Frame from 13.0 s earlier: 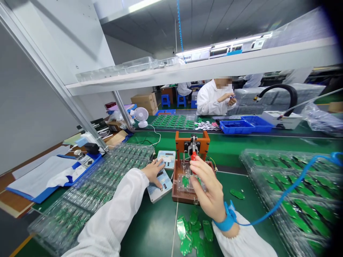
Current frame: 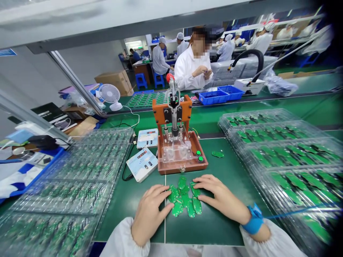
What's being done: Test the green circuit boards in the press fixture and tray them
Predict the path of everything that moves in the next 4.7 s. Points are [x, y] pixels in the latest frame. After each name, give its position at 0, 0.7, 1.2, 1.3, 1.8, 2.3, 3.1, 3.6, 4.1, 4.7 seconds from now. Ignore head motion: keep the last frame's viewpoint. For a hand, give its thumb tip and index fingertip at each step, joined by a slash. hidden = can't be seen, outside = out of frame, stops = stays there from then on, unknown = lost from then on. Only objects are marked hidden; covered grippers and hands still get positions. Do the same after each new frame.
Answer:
red-handled press lever: [170, 78] [170, 78] [170, 78] [170, 78] [169, 78] [173, 115] [175, 126] [175, 127] [174, 124] [175, 124]
green circuit board: [174, 194] [171, 155] stops
green circuit board: [195, 189] [184, 154] [183, 154] [181, 154] [181, 153] [181, 153] hidden hidden hidden hidden
left hand: [171, 202]/[172, 193] [169, 158]/[172, 155] [170, 158]/[172, 157] [171, 161]/[173, 158] [189, 188]/[193, 183] [190, 187]/[193, 182] [157, 157]/[156, 151] [152, 167]/[152, 143] [148, 169]/[148, 143] [145, 170]/[146, 143]
right hand: [197, 196]/[193, 189] [185, 156]/[181, 150] [184, 157]/[180, 154] [186, 153]/[183, 151] [169, 63]/[166, 75] [179, 125]/[160, 107] [176, 146]/[171, 127] stops

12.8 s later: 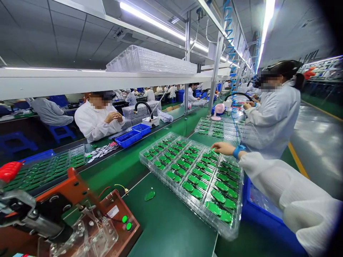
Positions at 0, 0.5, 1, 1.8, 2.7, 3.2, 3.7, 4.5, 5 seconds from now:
red-handled press lever: [10, 173] [10, 173] [10, 173] [10, 173] [10, 173] [10, 173] [14, 171] outside outside
green circuit board: hidden hidden outside outside [99, 251] outside outside outside hidden
right hand: [210, 148]/[210, 146] [204, 146]/[205, 145] [180, 213]/[176, 212] outside [104, 256]/[96, 252] [104, 231]/[99, 232] outside/[8, 166] outside outside

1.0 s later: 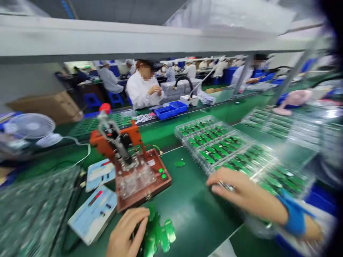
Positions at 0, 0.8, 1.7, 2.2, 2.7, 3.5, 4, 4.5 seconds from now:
red-handled press lever: [105, 109] [105, 109] [105, 109] [105, 109] [107, 109] [104, 165] [109, 163] [110, 163]
green circuit board: hidden [141, 232] [129, 188] [127, 191] [123, 192] stops
green circuit board: [170, 231] [170, 233] [145, 180] [142, 182] [139, 183] [139, 183] hidden hidden
left hand: [147, 221]/[151, 217] [143, 239]/[140, 230] [129, 192]/[132, 186] [129, 193]/[131, 189] [158, 213]/[161, 207] [160, 212]/[162, 209] [119, 208]/[116, 220] [111, 211]/[109, 178]
right hand: [213, 185]/[207, 183] [176, 247]/[169, 233] [147, 184]/[142, 179] [149, 170]/[146, 169] [100, 89]/[103, 105] [125, 176]/[99, 177] [123, 183]/[103, 172] [123, 182]/[102, 172]

